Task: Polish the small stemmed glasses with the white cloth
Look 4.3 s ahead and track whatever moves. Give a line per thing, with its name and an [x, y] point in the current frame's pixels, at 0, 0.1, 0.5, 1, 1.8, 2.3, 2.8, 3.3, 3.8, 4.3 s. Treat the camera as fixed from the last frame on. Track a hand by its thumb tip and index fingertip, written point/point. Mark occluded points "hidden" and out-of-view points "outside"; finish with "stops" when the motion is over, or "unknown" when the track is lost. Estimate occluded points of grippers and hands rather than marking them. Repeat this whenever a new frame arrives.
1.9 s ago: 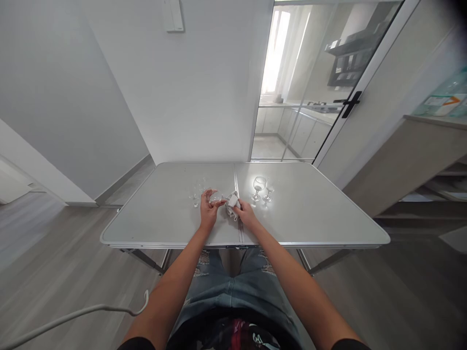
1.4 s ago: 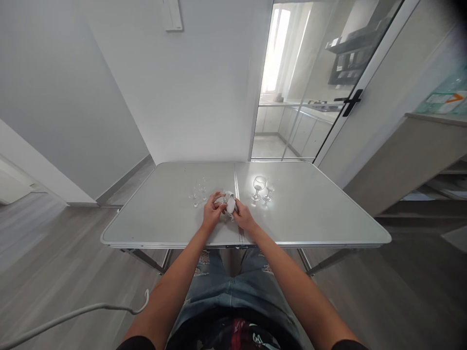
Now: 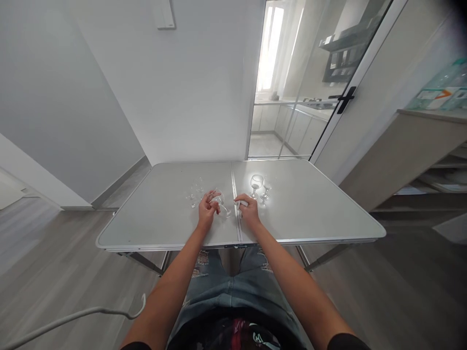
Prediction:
white cloth: [242, 207] [241, 208] [230, 211] [251, 210] [282, 203] [281, 201] [282, 201] [282, 203] [293, 206] [275, 219]
small clear stemmed glass: [220, 205] [220, 205] [222, 203] [249, 197] [280, 192] [279, 191] stops
left hand: [217, 202]/[215, 192] [217, 202]/[214, 192] [223, 205]/[218, 193] [225, 206]/[226, 199] [226, 205]/[227, 205] [226, 205]/[226, 205] [194, 200]/[192, 200] [199, 199]/[182, 197] [195, 199]/[187, 197] [199, 198]/[191, 195]
right hand: [241, 206]/[236, 201] [240, 206]/[235, 207] [225, 211]/[225, 210] [247, 208]/[245, 207] [278, 193]/[278, 193] [277, 193]/[277, 192] [274, 203]/[287, 189] [284, 212]/[283, 195] [296, 202]/[294, 203] [282, 207]/[282, 204]

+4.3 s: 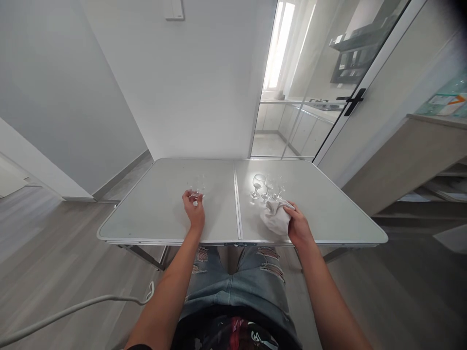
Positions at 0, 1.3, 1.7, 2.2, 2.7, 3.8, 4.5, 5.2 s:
white cloth: [276, 219] [237, 203] [237, 208] [238, 207] [241, 207] [241, 211] [238, 211] [237, 209]
small clear stemmed glass: [194, 196] [231, 205] stops
left hand: [201, 195]/[192, 191] [229, 212]/[227, 201] stops
right hand: [284, 208]/[284, 205] [239, 208]/[233, 191] [247, 214]/[229, 199] [243, 208]/[238, 189] [248, 210]/[239, 190] [251, 214]/[237, 197] [247, 210]/[239, 186] [247, 212]/[233, 195]

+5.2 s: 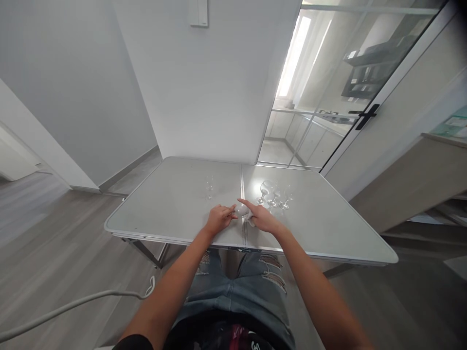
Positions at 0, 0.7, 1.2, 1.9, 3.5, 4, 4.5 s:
white cloth: [244, 213] [251, 207] [242, 206] [231, 205] [235, 208] [244, 202] [223, 207]
small clear stemmed glass: [239, 211] [238, 207] [236, 204] [230, 207] [232, 206] [235, 203] [232, 200]
left hand: [236, 215]/[237, 206] [234, 212]/[234, 203] [230, 208]/[231, 209] [227, 212]/[229, 212] [229, 213]/[230, 214] [231, 208]/[230, 209] unknown
right hand: [254, 217]/[242, 198] [258, 207]/[256, 189] [250, 213]/[245, 195] [232, 214]/[226, 206] [234, 195]/[236, 201] [248, 193]/[238, 193] [234, 202]/[237, 191]

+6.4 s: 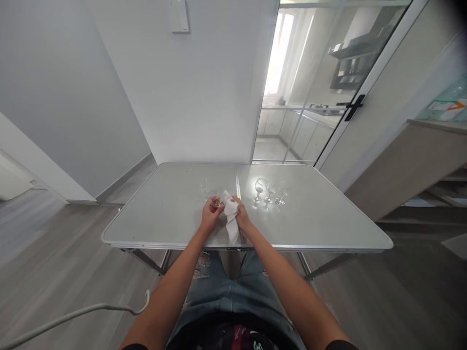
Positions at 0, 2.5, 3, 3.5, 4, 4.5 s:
white cloth: [231, 217] [226, 227] [224, 220] [239, 210] [223, 217] [233, 213]
left hand: [223, 205]/[220, 200] [222, 206]/[223, 202] [222, 205]/[219, 200] [217, 204]/[216, 198] [217, 205]/[217, 201] [213, 203]/[209, 194]
right hand: [229, 204]/[224, 205] [226, 210]/[226, 216] [227, 216]/[227, 213] [250, 199]/[243, 200] [222, 218]/[220, 214] [239, 208]/[241, 208]

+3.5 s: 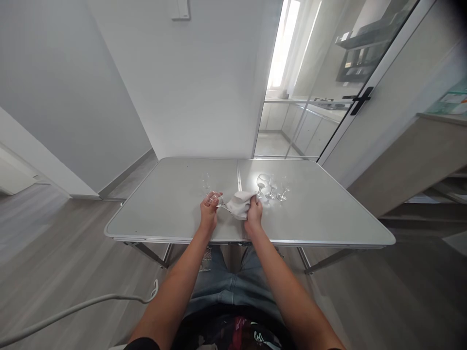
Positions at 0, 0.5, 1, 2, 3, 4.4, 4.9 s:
white cloth: [240, 205] [224, 212] [234, 208] [229, 208] [227, 219] [274, 224] [275, 223]
small clear stemmed glass: [216, 202] [215, 202] [211, 199] [212, 198] [209, 198] [268, 196] [267, 196]
left hand: [218, 199]/[217, 194] [218, 201]/[218, 196] [214, 198]/[209, 189] [215, 197]/[210, 189] [210, 196]/[207, 189] [230, 201]/[234, 209] [229, 200]/[232, 210]
right hand: [251, 194]/[244, 196] [223, 213]/[221, 209] [240, 204]/[242, 203] [233, 202]/[231, 200] [235, 218]/[232, 217] [267, 201]/[266, 203] [267, 200]/[266, 203]

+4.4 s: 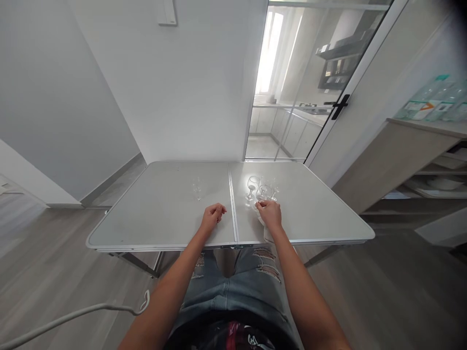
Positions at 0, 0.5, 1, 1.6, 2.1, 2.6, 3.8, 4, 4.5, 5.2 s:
white cloth: [266, 226] [266, 225] [265, 223] [249, 225] [232, 225] [224, 206] [223, 204] [222, 212] [224, 210] [224, 209]
small clear stemmed glass: [197, 190] [197, 190] [197, 190] [196, 192] [196, 190] [200, 194] [217, 207] [218, 212] stops
left hand: [222, 205]/[225, 212] [220, 204]/[224, 213] [217, 203]/[222, 213] [205, 195]/[190, 190] [199, 191]/[196, 189] [202, 200]/[200, 195] [216, 214]/[216, 204] stops
right hand: [258, 203]/[257, 205] [258, 203]/[257, 205] [257, 203]/[258, 204] [257, 208]/[258, 195] [241, 198]/[238, 204] [233, 202]/[234, 196] [224, 215]/[221, 193] [223, 220]/[215, 200] [224, 210]/[221, 205] [230, 205]/[228, 204]

